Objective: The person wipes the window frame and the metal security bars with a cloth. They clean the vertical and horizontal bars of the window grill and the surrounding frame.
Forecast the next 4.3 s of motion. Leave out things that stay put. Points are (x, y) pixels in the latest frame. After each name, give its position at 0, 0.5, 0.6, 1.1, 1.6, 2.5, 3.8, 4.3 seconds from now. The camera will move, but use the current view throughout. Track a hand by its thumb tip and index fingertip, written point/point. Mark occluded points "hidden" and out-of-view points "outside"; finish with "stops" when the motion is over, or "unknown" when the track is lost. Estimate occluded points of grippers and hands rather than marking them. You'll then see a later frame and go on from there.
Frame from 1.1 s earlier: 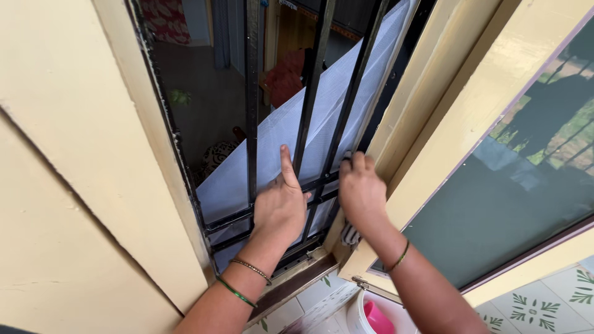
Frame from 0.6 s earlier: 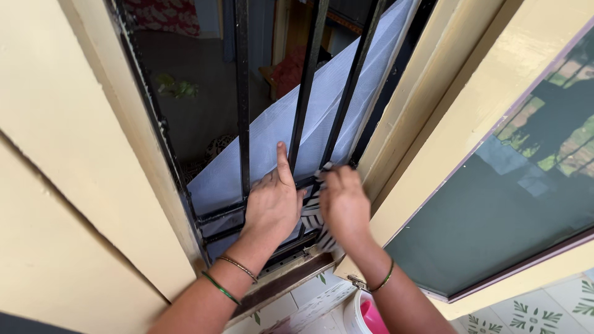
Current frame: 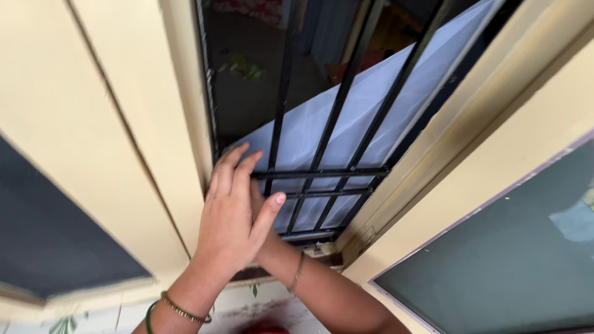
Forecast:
black-and-white striped cloth: (305, 223) (278, 233) (299, 208) (266, 215) (317, 204) (326, 206) (321, 238) (266, 214)
left hand: (281, 195)/(256, 156) (261, 218)/(250, 188) (263, 225)/(251, 194) (254, 230)/(242, 187) (264, 228)/(259, 197) (303, 230)/(299, 194) (263, 233)/(244, 197) (259, 234)/(257, 227)
right hand: (216, 209)/(222, 186) (287, 223)/(278, 207) (297, 218)/(289, 203) (273, 228)/(268, 219) (322, 215)/(318, 195) (327, 205)/(335, 192) (276, 208)/(272, 193) (264, 220)/(266, 211)

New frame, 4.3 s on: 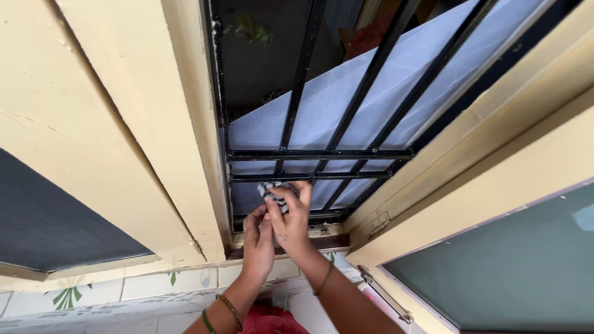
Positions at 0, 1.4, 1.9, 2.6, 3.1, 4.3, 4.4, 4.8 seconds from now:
black-and-white striped cloth: (275, 195) (317, 206) (357, 196) (326, 221) (325, 222) (328, 222) (338, 223) (271, 224)
left hand: (267, 215)/(264, 206) (282, 187)/(284, 188) (283, 191)/(282, 192) (284, 190)/(282, 190) (283, 231)/(268, 212) (273, 272)/(259, 237) (274, 274)/(259, 239) (263, 288)/(248, 250)
right hand: (273, 201)/(275, 192) (300, 200)/(311, 192) (350, 192)/(369, 189) (336, 222)/(336, 209) (336, 234)/(345, 208) (330, 239)/(327, 225) (316, 239)/(315, 233) (258, 248)/(246, 233)

